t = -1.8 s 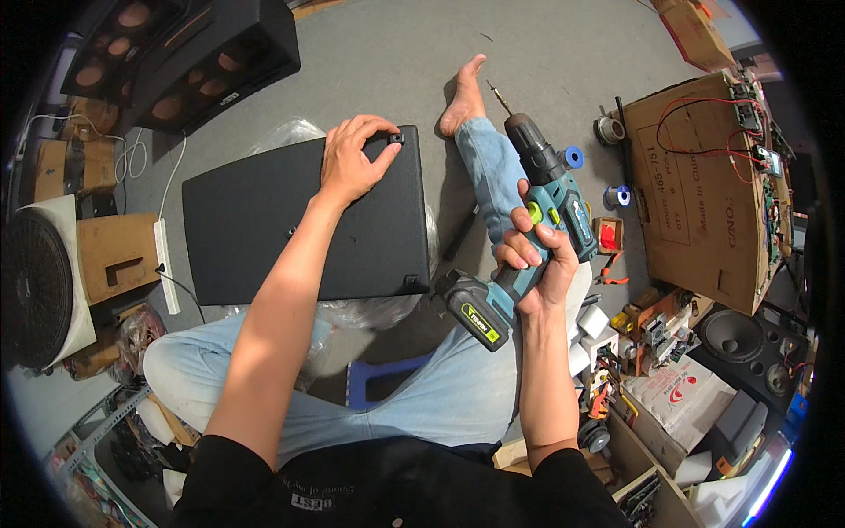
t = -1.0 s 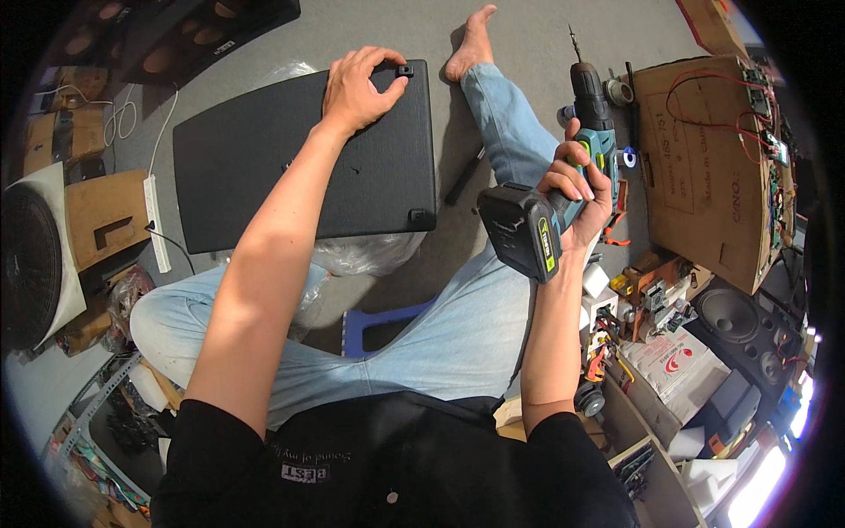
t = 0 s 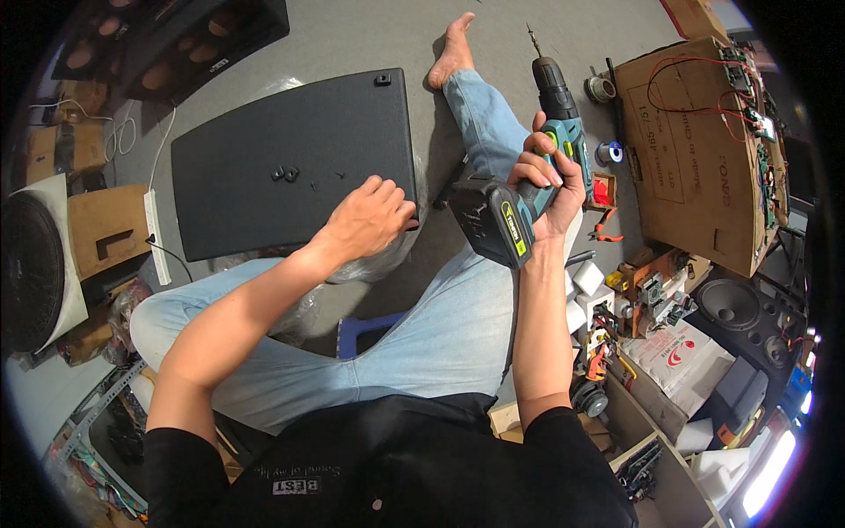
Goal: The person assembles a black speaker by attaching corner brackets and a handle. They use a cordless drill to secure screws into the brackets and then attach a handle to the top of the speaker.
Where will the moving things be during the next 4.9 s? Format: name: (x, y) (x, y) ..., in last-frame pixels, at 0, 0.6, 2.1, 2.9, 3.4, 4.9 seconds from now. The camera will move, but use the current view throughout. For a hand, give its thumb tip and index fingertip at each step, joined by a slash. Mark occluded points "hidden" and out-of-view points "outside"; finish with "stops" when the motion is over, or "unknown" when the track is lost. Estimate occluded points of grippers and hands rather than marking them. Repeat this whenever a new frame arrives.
small black screw: (528, 26) (528, 28) (521, 27) (521, 28) (520, 26) (511, 22)
left hand: (411, 223)/(397, 212) (411, 223)/(397, 213) (391, 229)/(393, 205) (402, 226)/(392, 212) (373, 204)/(378, 192) (385, 90)/(379, 74)

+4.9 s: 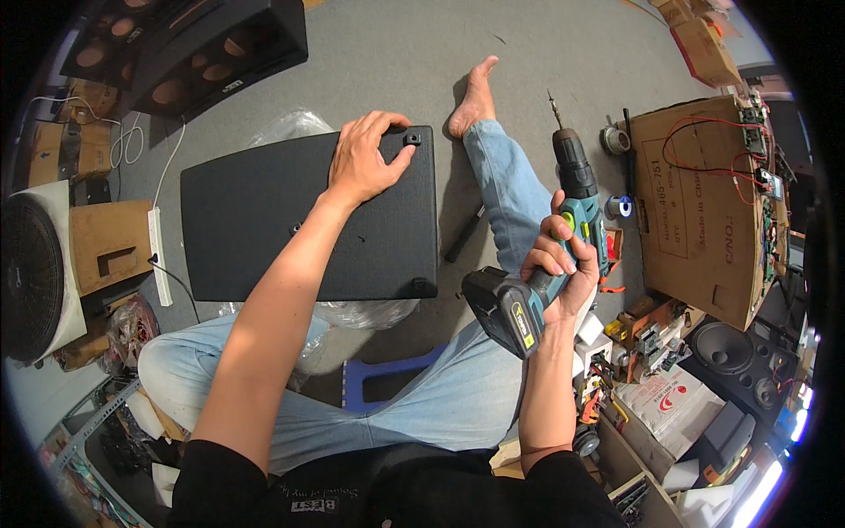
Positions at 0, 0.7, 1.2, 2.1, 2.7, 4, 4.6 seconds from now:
teal cordless drill: (578, 227) (578, 227) (575, 221) (577, 228) (531, 134) (469, 94) (454, 85)
black square speaker foot: (412, 139) (412, 140) (412, 136) (407, 139) (404, 137) (393, 140) (396, 138)
small black screw: (549, 92) (549, 95) (547, 91) (529, 88) (396, 139) (382, 141) (384, 141)
right hand: (580, 242)/(560, 193) (579, 243)/(559, 194) (580, 240)/(559, 192) (579, 244)/(553, 194) (518, 186)/(516, 178) (477, 144)/(484, 132) (462, 129)/(479, 126)

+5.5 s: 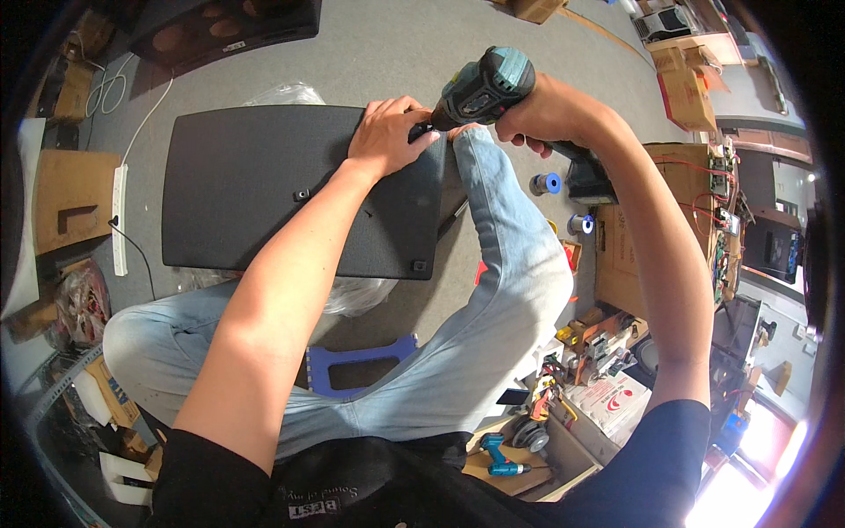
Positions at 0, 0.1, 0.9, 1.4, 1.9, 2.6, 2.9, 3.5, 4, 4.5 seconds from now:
teal cordless drill: (496, 92) (493, 93) (485, 81) (670, 347) (617, 492) (302, 52) (321, 84) (513, 59) (641, 66) (668, 119)
black square speaker foot: hidden hidden hidden hidden (299, 202) (299, 202) (299, 202) (299, 202) (344, 179) (194, 154)
small black screw: (368, 214) (368, 214) hidden hidden (24, 233) (90, 114) (115, 112) hidden hidden hidden
left hand: (433, 136)/(424, 116) (433, 137)/(425, 119) (424, 132)/(423, 114) (379, 215)/(377, 204) (23, 194)/(55, 129) (88, 121)/(109, 96) (104, 117)/(129, 98) (294, 189)/(302, 157) (339, 200)/(340, 176) (200, 166)/(199, 146)
right hand: (504, 134)/(504, 132) (504, 134)/(506, 131) (517, 131)/(516, 116) (633, 379)/(630, 302) outside/(504, 466) (235, 192)/(260, 139) (257, 204)/(272, 164) (375, 157)/(375, 105) (584, 61)/(527, 10) (638, 112)/(590, 36)

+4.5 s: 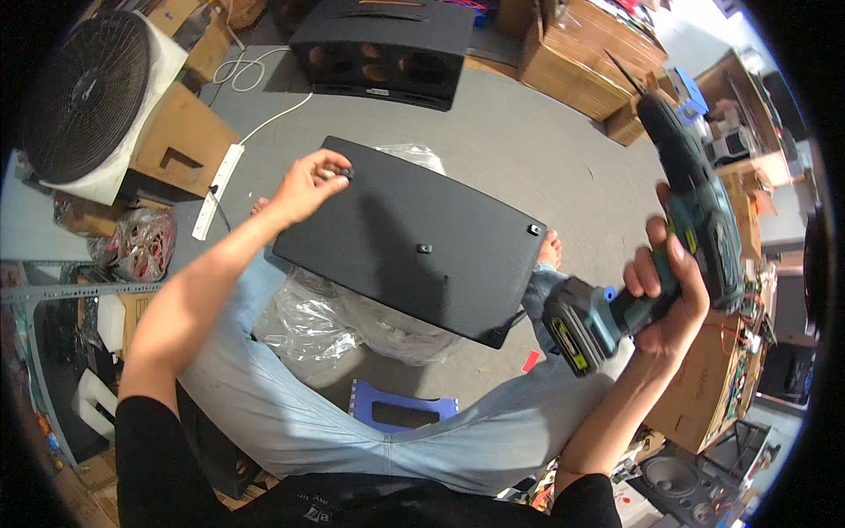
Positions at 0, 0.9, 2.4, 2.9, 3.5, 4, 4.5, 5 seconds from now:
teal cordless drill: (693, 244) (652, 241) (647, 239) (651, 241) (644, 234) (646, 237) (651, 243) (649, 244)
black square speaker foot: (347, 173) (340, 152) stops
small black screw: (609, 54) (597, 110) (593, 103) (593, 104) (586, 102) (585, 105) stops
left hand: (350, 186)/(353, 169) (342, 160)/(345, 146) stops
right hand: (676, 240)/(662, 189) (639, 253)/(634, 222) (639, 256)/(625, 229) (634, 255)/(632, 225) (632, 250)/(621, 229) (633, 253)/(623, 230) stops

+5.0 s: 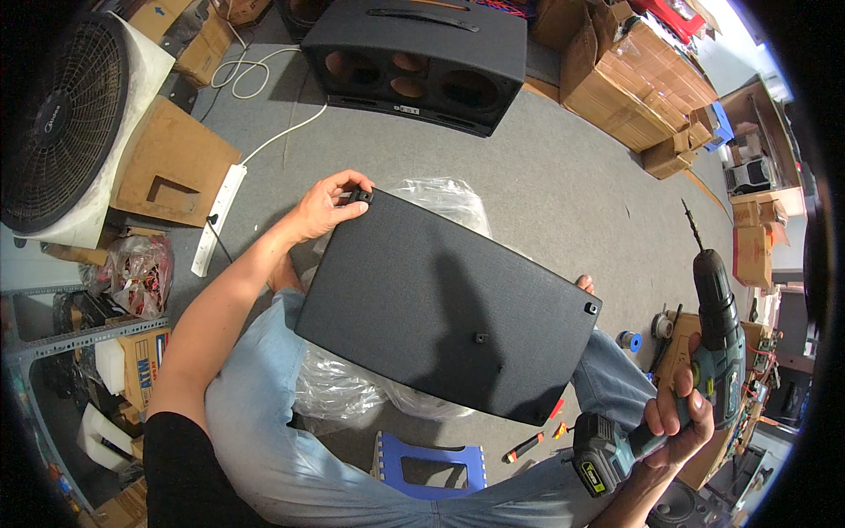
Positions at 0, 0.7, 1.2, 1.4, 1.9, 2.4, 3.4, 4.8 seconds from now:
teal cordless drill: (714, 372) (716, 378) (718, 379) (717, 377) (717, 377) (719, 376) (714, 371) (440, 165)
black square speaker foot: (362, 197) (346, 191) (345, 191) (345, 190) (346, 190) (347, 192) (351, 193) (369, 192)
small black screw: (684, 203) (689, 197) (693, 202) (689, 200) (684, 197) (680, 193) (664, 186) (338, 207)
left hand: (369, 209)/(371, 191) (351, 204)/(352, 186) (349, 203)/(351, 185) (349, 203)/(350, 185) (351, 203)/(353, 186) (352, 205)/(354, 187) (355, 205)/(358, 188) (378, 206)/(380, 187)
right hand: (698, 393)/(696, 340) (702, 400)/(690, 335) (703, 400)/(692, 337) (703, 398)/(690, 336) (704, 402)/(690, 336) (703, 402)/(689, 335) (696, 394)/(684, 329) (426, 224)/(433, 205)

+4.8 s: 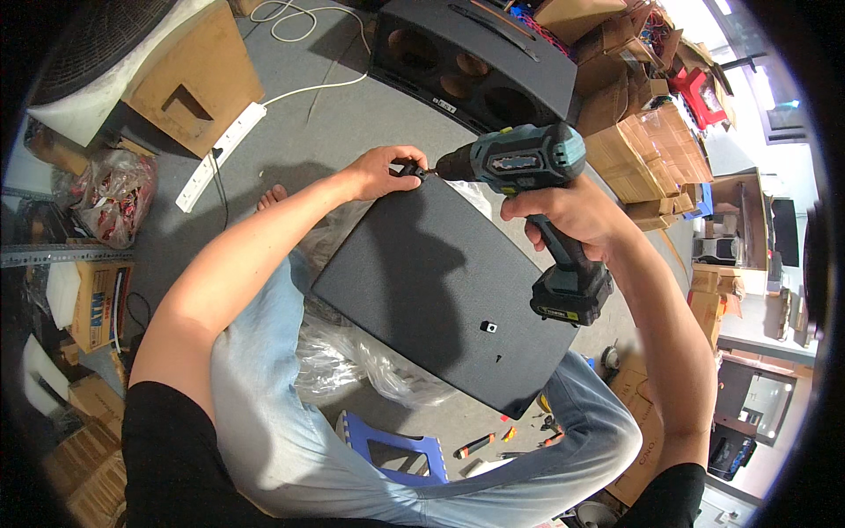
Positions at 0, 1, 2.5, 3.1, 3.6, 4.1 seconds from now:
teal cordless drill: (531, 169) (481, 127) (578, 145) (672, 378) (611, 416) (597, 405)
small black screw: (499, 358) (499, 358) (499, 358) (503, 350) (507, 340) (488, 347)
left hand: (418, 185)/(422, 168) (417, 180)/(428, 161) (419, 172)/(413, 166) (491, 353)/(487, 340) (487, 348)/(498, 339) (476, 337)/(488, 329)
right hand: (508, 213)/(508, 199) (483, 176)/(486, 174) (565, 207)/(570, 199) (661, 385)/(657, 348) (583, 443)/(587, 426) (566, 438)/(568, 422)

